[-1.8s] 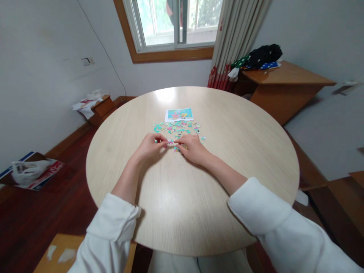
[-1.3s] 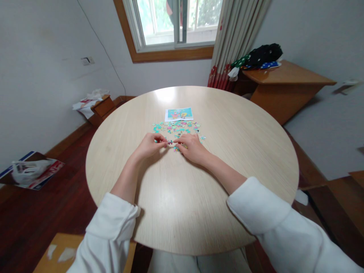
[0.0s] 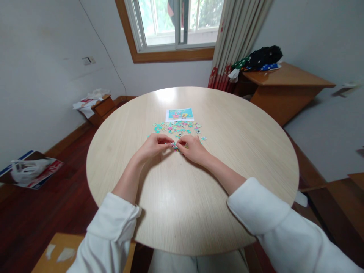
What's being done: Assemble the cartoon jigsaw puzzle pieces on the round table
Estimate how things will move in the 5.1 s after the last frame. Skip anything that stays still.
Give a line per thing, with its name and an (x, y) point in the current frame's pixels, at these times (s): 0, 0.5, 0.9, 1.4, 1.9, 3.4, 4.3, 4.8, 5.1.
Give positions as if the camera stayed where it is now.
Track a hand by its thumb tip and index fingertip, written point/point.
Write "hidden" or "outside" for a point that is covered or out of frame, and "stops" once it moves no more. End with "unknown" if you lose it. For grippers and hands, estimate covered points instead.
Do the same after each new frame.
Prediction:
right hand: (177, 144)/(177, 149) (180, 143)/(180, 147) (180, 143)/(179, 148) (180, 143)/(179, 146) (184, 141)/(178, 142) (179, 145)/(177, 148) (181, 148)/(176, 150) stops

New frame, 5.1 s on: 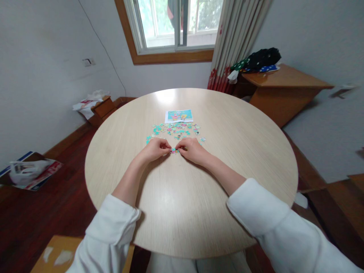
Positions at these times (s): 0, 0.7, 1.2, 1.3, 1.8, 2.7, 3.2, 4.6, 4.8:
right hand: (180, 149)/(175, 152) (180, 149)/(174, 151) (180, 149)/(174, 150) (179, 149)/(174, 150) (179, 149)/(174, 151) (180, 149)/(175, 150) (180, 149)/(175, 151) (181, 146)/(176, 148) (186, 142)/(182, 144)

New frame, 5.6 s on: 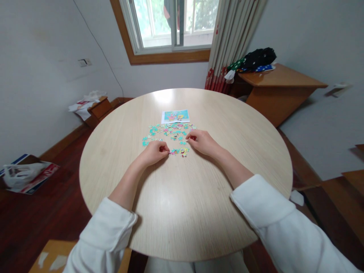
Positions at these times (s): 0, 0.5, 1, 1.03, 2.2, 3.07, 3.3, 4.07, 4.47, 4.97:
left hand: (166, 154)/(168, 155) (151, 135)/(151, 136) (152, 136)/(152, 134) (151, 136)/(152, 135) (159, 143)/(162, 145) (150, 138)/(151, 139) (145, 136)/(149, 136) stops

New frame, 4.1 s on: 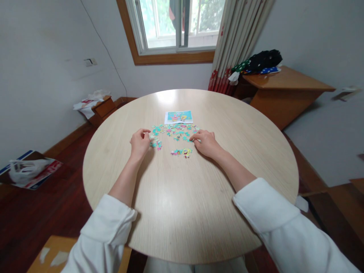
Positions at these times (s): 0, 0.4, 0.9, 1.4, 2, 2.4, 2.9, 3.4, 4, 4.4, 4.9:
right hand: (196, 140)/(189, 142) (195, 140)/(189, 142) (195, 140)/(189, 142) (195, 140)/(189, 142) (195, 140)/(189, 142) (195, 140)/(189, 142) (196, 140)/(189, 142) (201, 135)/(194, 136) (199, 134)/(194, 131) (204, 133)/(200, 134) (196, 130)/(195, 127)

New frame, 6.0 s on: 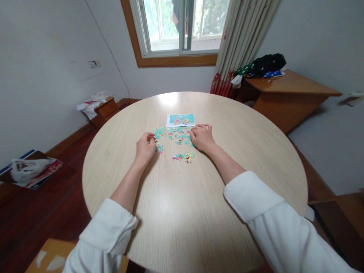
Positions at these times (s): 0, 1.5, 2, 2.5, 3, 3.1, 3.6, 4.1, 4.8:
pink puzzle piece: hidden hidden hidden (190, 133) (172, 145) (172, 146) (170, 149) (170, 151) (172, 156)
left hand: (151, 140)/(155, 137) (144, 138)/(148, 135) (144, 137)/(147, 135) (149, 136)/(151, 133) (173, 146)/(169, 144) (174, 146)/(169, 145) (173, 149)/(170, 145) (172, 151)/(169, 151) (175, 156)/(170, 157)
right hand: (190, 132)/(189, 137) (191, 134)/(192, 136) (191, 134)/(192, 135) (190, 134)/(188, 135) (172, 144)/(171, 143) (171, 145)/(170, 144) (173, 144)/(169, 139) (184, 153)/(177, 153) (175, 160)/(173, 156)

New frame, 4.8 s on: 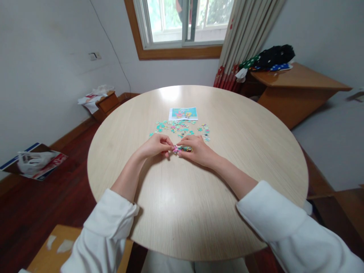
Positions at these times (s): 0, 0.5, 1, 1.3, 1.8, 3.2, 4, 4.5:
left hand: (177, 149)/(173, 150) (177, 149)/(173, 149) (177, 147)/(173, 147) (178, 147)/(173, 147) (177, 148)/(174, 147) (171, 141)/(172, 141) (170, 147)/(172, 147) (168, 148)/(171, 148)
right hand: (177, 153)/(175, 150) (177, 152)/(177, 148) (177, 151)/(177, 145) (177, 151)/(176, 146) (177, 150)/(176, 148) (179, 147)/(178, 151) (179, 154)/(180, 158) (179, 156)/(179, 161)

